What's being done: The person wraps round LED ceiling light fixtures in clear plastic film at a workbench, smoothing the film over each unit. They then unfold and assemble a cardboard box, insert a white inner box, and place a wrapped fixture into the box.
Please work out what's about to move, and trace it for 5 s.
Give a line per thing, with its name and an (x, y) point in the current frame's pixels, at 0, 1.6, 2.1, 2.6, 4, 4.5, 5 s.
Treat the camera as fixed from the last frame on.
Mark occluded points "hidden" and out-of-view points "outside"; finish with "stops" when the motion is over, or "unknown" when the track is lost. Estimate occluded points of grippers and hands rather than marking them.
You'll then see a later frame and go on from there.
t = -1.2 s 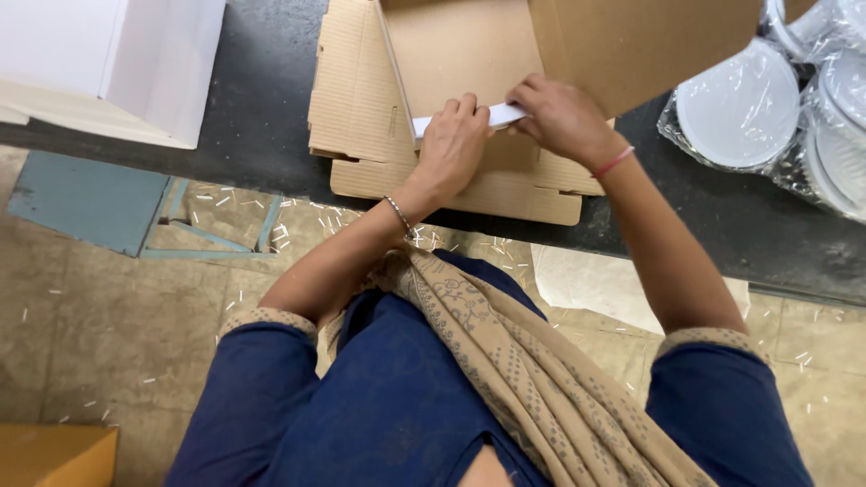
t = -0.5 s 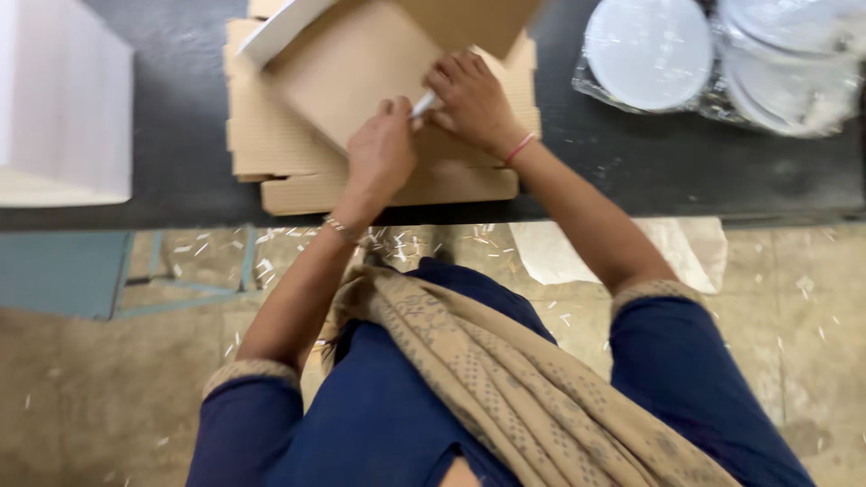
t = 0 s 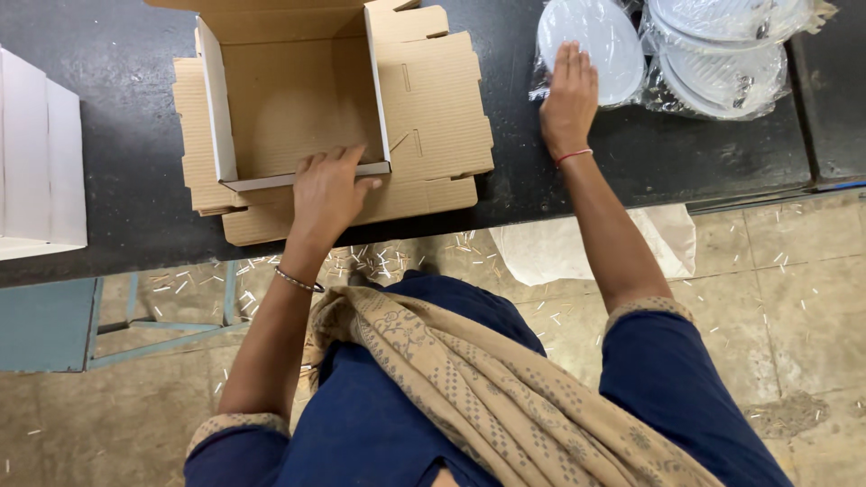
white and brown cardboard box with lid: (298, 100) hidden (305, 93) (297, 97) (270, 8) outside (226, 1)
plastic-wrapped round LED fixture: (591, 51) (331, 103) hidden hidden hidden hidden hidden

